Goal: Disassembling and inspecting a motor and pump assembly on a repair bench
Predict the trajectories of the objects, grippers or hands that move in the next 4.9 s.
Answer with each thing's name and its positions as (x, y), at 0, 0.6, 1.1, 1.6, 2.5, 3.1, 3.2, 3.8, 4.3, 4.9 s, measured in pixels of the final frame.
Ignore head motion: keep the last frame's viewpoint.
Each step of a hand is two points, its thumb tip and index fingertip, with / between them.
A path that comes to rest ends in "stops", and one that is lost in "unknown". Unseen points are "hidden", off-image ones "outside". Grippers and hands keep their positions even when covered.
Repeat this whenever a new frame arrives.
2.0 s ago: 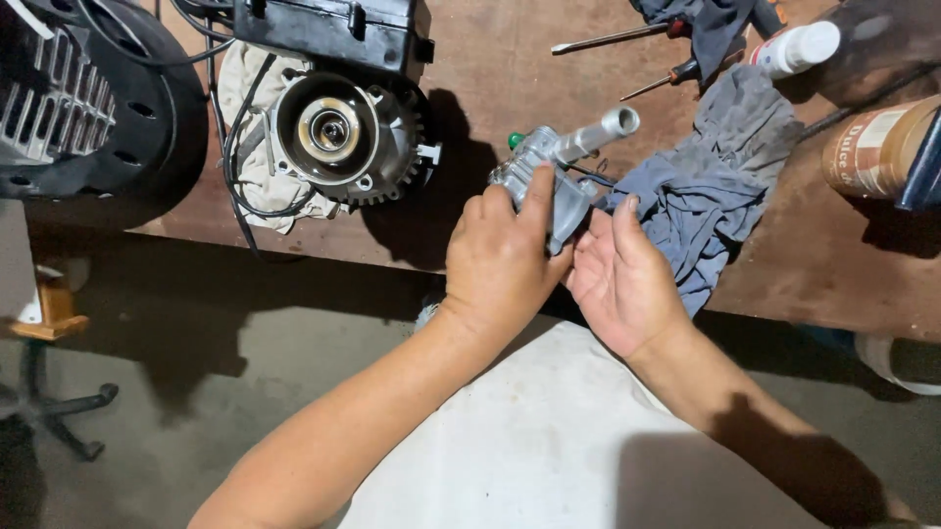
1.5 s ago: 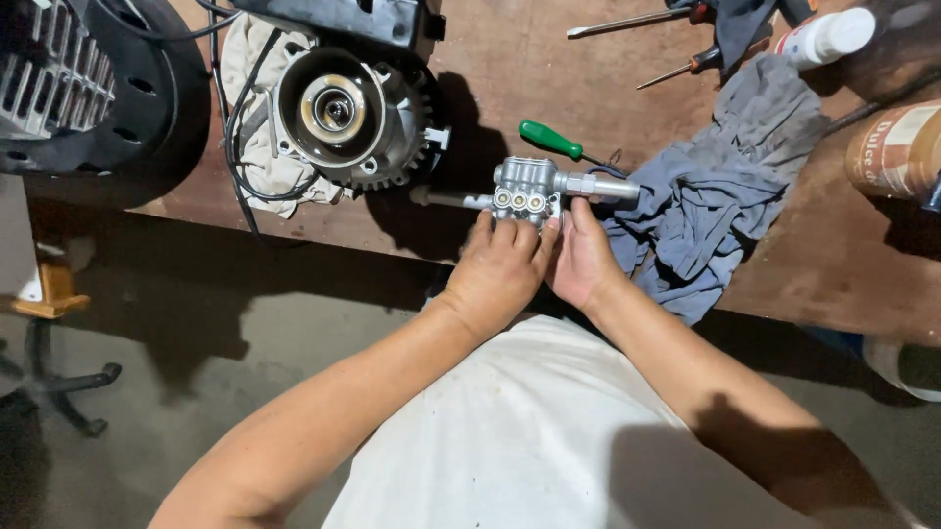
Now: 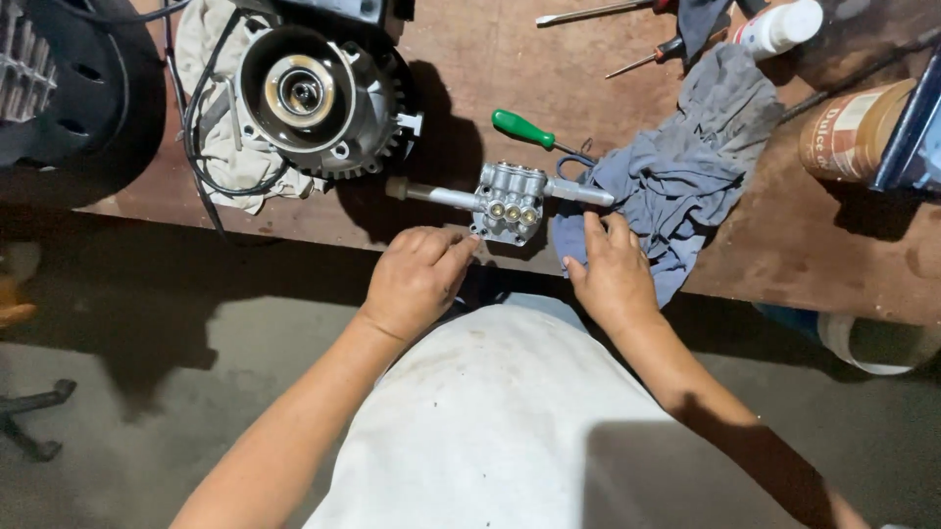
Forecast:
left hand: (469, 255)/(475, 238) (457, 242)/(455, 184) (443, 191)/(465, 187) (459, 196)/(471, 196) (370, 267)/(374, 239) (342, 265)/(348, 240) (334, 271)/(340, 244) (317, 289)/(321, 261) (313, 280)/(316, 250) (270, 188)/(213, 87)
right hand: (568, 262)/(590, 213) (533, 257)/(575, 183) (522, 244)/(556, 164) (514, 244)/(557, 168) (509, 247)/(554, 165) (514, 249)/(562, 162) (516, 251)/(568, 166) (529, 278)/(588, 204) (525, 280)/(586, 204) (511, 261)/(564, 166)

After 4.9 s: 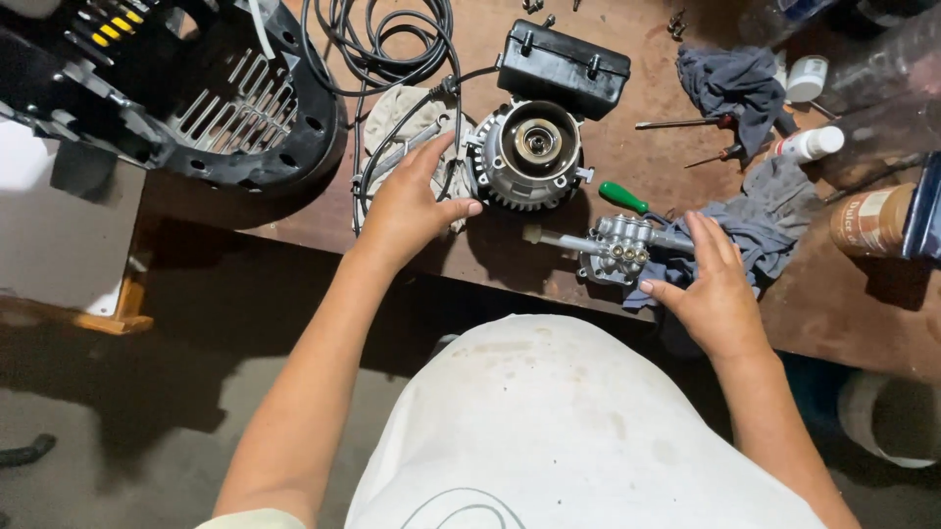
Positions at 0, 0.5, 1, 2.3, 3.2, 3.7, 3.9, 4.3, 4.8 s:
left hand: (478, 209)/(450, 135) (465, 307)/(434, 272) (475, 370)/(437, 346) (476, 358)/(442, 332) (439, 218)/(428, 188) stops
right hand: (641, 288)/(689, 214) (657, 263)/(679, 192) (644, 240)/(649, 168) (641, 245)/(653, 174) (584, 225)/(610, 178) (570, 221)/(604, 177) (573, 221)/(605, 181) (572, 221)/(604, 180) (656, 235)/(688, 202)

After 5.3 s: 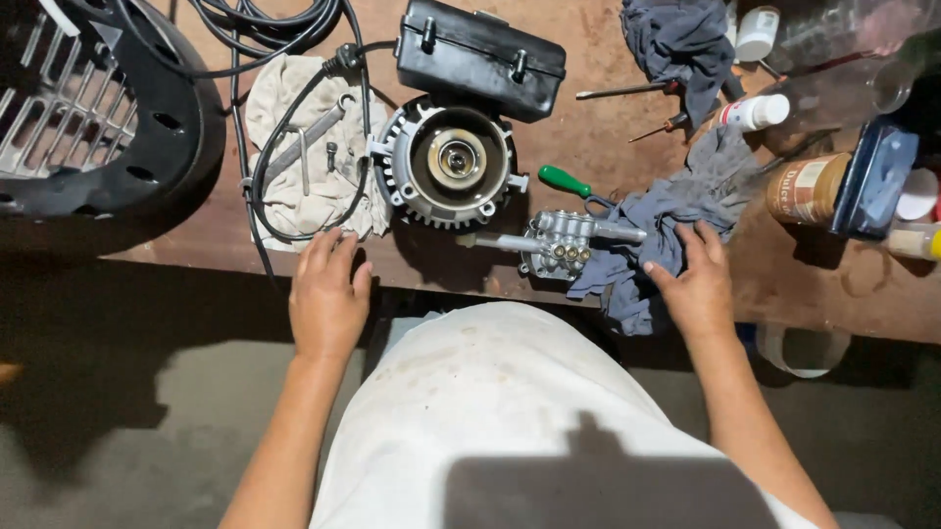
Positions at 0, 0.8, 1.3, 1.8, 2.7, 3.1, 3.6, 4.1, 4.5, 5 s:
large blue-gray rag bundle: (669, 228) (692, 242) (827, 247) (821, 303) (718, 257) stops
left hand: (368, 270)/(351, 238) (505, 311)/(492, 282) outside/(898, 242) (901, 285)/(883, 292) (503, 317)/(479, 298) (425, 282)/(405, 264) (401, 255)/(396, 258) (404, 236)/(398, 252) (403, 224)/(397, 250) (390, 241)/(398, 254)
right hand: (648, 267)/(680, 228) (745, 265)/(753, 230) (931, 301)/(894, 232) (891, 336)/(891, 271) (674, 260)/(695, 215) (670, 259)/(690, 223) (663, 243)/(683, 218) (663, 240)/(684, 223) (664, 237)/(683, 221) (682, 235)/(699, 216)

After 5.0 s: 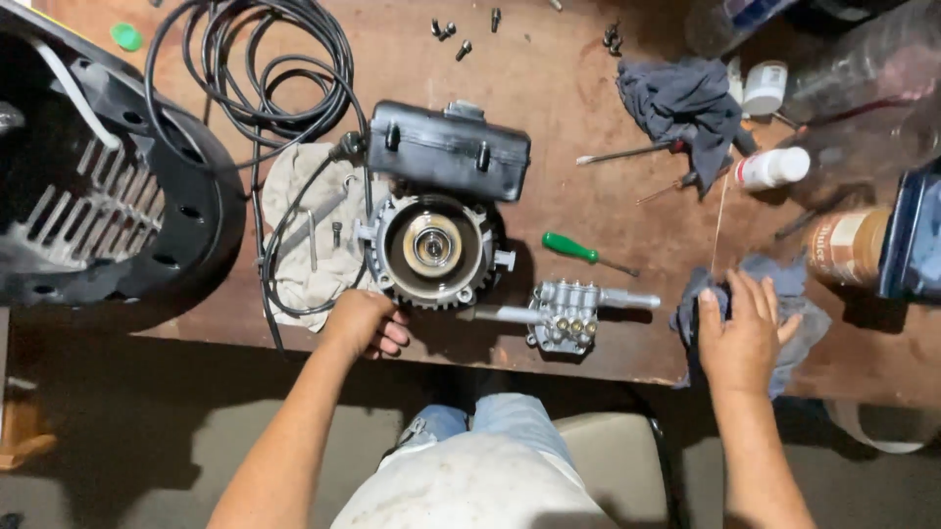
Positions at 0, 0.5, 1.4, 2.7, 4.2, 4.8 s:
small dark bolt: hidden (617, 59) (646, 278) (589, 345) (593, 337) (591, 331)
left hand: (397, 310)/(404, 324) (396, 301)/(401, 320) (393, 307)/(402, 317) (411, 291)/(409, 313) stops
right hand: (708, 297)/(727, 276) (611, 68)/(630, 46) (647, 286)/(625, 254) (580, 352)/(596, 340) (584, 344)/(604, 347) (583, 336)/(609, 348)

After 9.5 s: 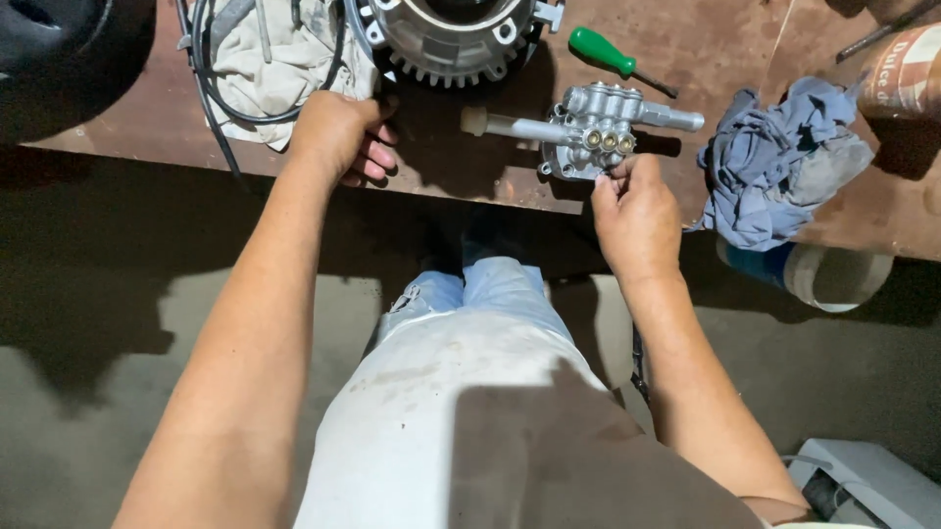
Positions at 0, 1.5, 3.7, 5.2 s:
left hand: (393, 102)/(392, 141) (394, 99)/(392, 140) (370, 100)/(379, 140) (379, 109)/(382, 140)
right hand: (603, 181)/(619, 179) (603, 175)/(623, 181) outside outside

